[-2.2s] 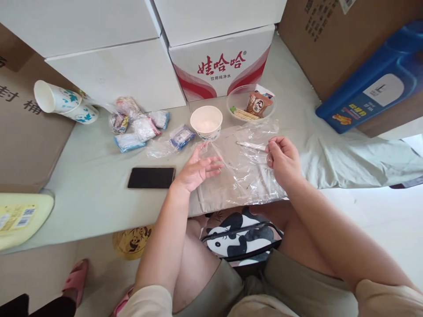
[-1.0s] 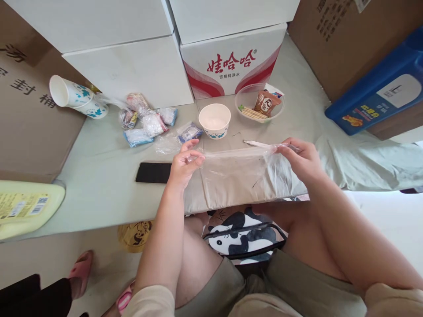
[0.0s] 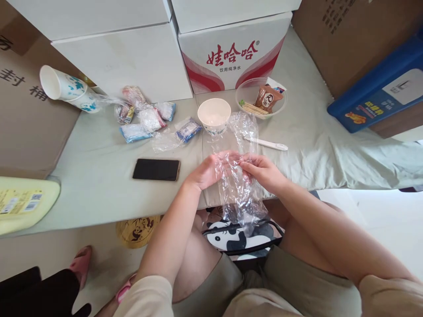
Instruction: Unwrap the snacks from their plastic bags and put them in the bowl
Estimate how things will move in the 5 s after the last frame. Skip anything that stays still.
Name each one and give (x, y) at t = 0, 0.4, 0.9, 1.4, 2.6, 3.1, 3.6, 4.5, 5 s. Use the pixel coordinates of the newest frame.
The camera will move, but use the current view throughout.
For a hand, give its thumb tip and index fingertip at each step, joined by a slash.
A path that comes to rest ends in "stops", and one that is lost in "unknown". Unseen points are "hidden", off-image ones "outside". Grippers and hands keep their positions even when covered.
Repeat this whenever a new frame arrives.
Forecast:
clear plastic bag: (235, 176) (238, 159) (237, 174) (239, 165) (239, 164) (233, 162) hidden hidden hidden
blue snack packets: (188, 130) (188, 130) (188, 130) (188, 130) (188, 130) (188, 130) (188, 130) (216, 142) (238, 152)
clear plastic bag: (174, 137) (174, 137) (174, 137) (174, 137) (174, 137) (174, 137) (174, 137) (177, 144) (244, 155)
left hand: (214, 152)/(235, 155) (228, 155)/(226, 151) (220, 154)/(223, 164) (229, 162)/(227, 155) (234, 166)/(229, 150) (224, 161)/(225, 158) (216, 151)/(216, 155) (227, 178)/(229, 182) (228, 158)/(229, 166)
right hand: (237, 164)/(240, 168) (248, 158)/(244, 148) (253, 153)/(250, 151) (248, 156)/(252, 137) (243, 166)/(247, 166) (234, 163)/(242, 162) (216, 119)/(213, 117) (182, 142)/(177, 142) (238, 153)/(237, 154)

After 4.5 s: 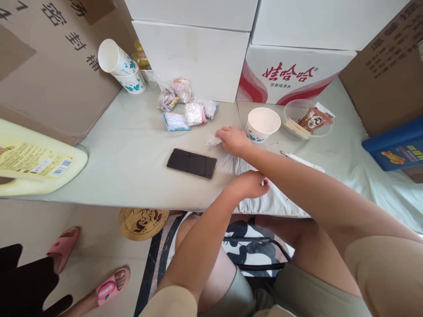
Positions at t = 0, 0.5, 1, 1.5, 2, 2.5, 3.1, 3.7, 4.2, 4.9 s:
white utility knife: (304, 163) (304, 163) (304, 163) (304, 163) (304, 163) (296, 157) (294, 159) (279, 166) (297, 160) (307, 159)
blue snack packets: (262, 148) (288, 161) (283, 162) (275, 166) (274, 166) (261, 150) (256, 151) (264, 154) (271, 163) (261, 158)
clear plastic bag: (215, 141) (299, 165) (284, 173) (283, 172) (277, 169) (267, 152) (261, 153) (271, 156) (281, 165) (269, 158)
left hand: (266, 184)/(266, 189) (273, 165)/(271, 173) (285, 160)/(277, 161) (286, 170)/(277, 165) (279, 162)/(263, 151) (274, 157)/(251, 143) (265, 159)/(254, 142) (276, 159)/(259, 143) (277, 170)/(270, 161) (235, 149)/(229, 138)
right hand: (223, 140)/(215, 139) (295, 162)/(292, 163) (281, 195)/(269, 191) (293, 166)/(287, 165) (285, 174)/(282, 152) (298, 161)/(296, 152) (296, 163)/(291, 161) (282, 169)/(283, 182) (298, 161)/(294, 155) (309, 162)/(301, 157)

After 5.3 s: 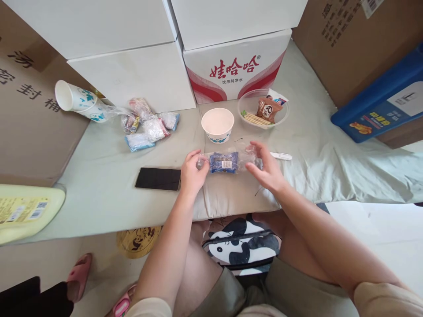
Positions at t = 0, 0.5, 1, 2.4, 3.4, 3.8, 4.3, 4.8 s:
blue snack packets: (223, 162) (227, 162) (230, 168) (248, 168) (250, 93) (252, 101) stops
clear plastic bag: (230, 161) (232, 162) (240, 171) (225, 168) (230, 171) (230, 171) (232, 175) (233, 175)
left hand: (207, 161)/(207, 161) (195, 162)/(194, 165) (218, 173)/(215, 161) (199, 156)/(201, 158) (201, 155)/(204, 157) (202, 154)/(204, 158) (207, 155)/(211, 159) (196, 152)/(196, 151)
right hand: (243, 163)/(246, 145) (270, 157)/(267, 161) (248, 170)/(245, 162) (257, 170)/(247, 161) (258, 90)/(252, 85) (255, 86)/(253, 88) (242, 137)/(236, 135) (253, 197)/(242, 185)

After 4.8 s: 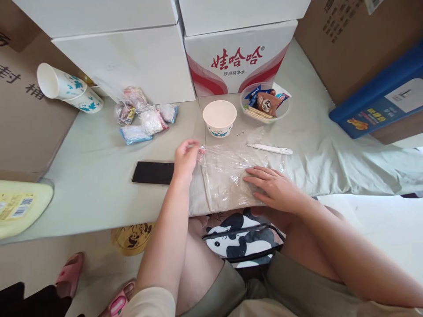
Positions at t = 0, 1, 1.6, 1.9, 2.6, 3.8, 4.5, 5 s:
clear plastic bag: (235, 169) (247, 166) (243, 163) (239, 166) (240, 171) (248, 203) (246, 170) (253, 175)
left hand: (197, 145)/(198, 144) (205, 180)/(206, 180) (208, 158)/(203, 162) (203, 163)/(201, 165) (206, 159)/(209, 147) (232, 171)/(232, 160) (240, 162)/(238, 159) (228, 157)/(229, 166)
right hand: (255, 191)/(243, 179) (278, 169)/(277, 156) (286, 153)/(283, 155) (274, 160)/(275, 164) (274, 178)/(267, 156) (244, 190)/(239, 169) (258, 172)/(251, 164) (275, 154)/(268, 157)

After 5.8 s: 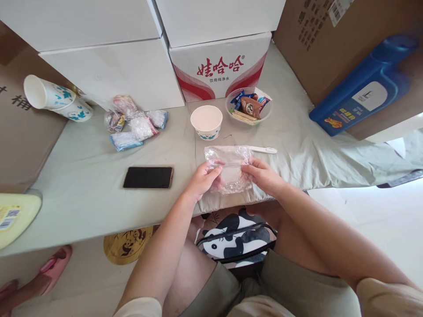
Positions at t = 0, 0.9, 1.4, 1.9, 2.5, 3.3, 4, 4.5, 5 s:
clear plastic bag: (228, 169) (235, 162) (236, 172) (231, 171) (227, 167) (224, 159) (190, 146) (180, 114) (207, 122)
left hand: (227, 168)/(224, 165) (210, 161)/(203, 158) (236, 176)/(234, 162) (236, 178)/(239, 164) (219, 166)/(216, 162) (219, 149)/(212, 158) (185, 145)/(181, 151) (180, 122)/(177, 124) (198, 109)/(200, 109)
right hand: (237, 167)/(240, 170) (245, 169)/(247, 154) (233, 181)/(239, 182) (231, 174)/(223, 172) (225, 173)/(227, 161) (222, 165)/(225, 149) (225, 151)/(222, 152) (211, 171)/(208, 176) (211, 172)/(211, 178)

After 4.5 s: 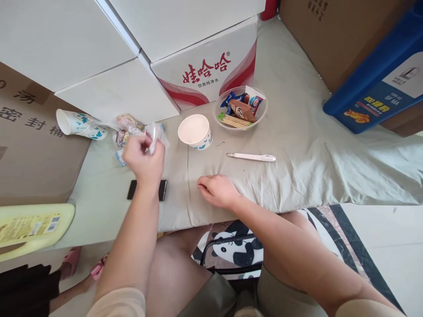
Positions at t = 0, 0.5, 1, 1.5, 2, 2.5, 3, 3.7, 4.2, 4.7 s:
white utility knife: (252, 157) (252, 157) (252, 157) (252, 157) (252, 157) (244, 158) (212, 181) (232, 168) (241, 171) (241, 171)
clear plastic bag: (155, 137) (194, 135) (193, 138) stops
plastic-wrapped red and white snack: (143, 144) (145, 144) (146, 144) (185, 183) (206, 178) (191, 174) (198, 172) (200, 177) (196, 183) (206, 183)
left hand: (161, 142)/(155, 146) (184, 122)/(187, 120) (155, 155)/(146, 145) (182, 192)/(186, 168) (198, 177)/(196, 163) (191, 179)/(181, 163) (198, 181)/(186, 158) (206, 190)/(200, 173) (177, 179)/(177, 181) (185, 177)/(182, 173)
right hand: (200, 186)/(200, 191) (202, 187)/(203, 191) (202, 188)/(204, 192) (207, 178)/(203, 172) (210, 183)/(216, 172) (248, 163)/(246, 155) (214, 183)/(215, 185) (234, 171)/(229, 164) (215, 188)/(209, 172) (230, 178)/(227, 178)

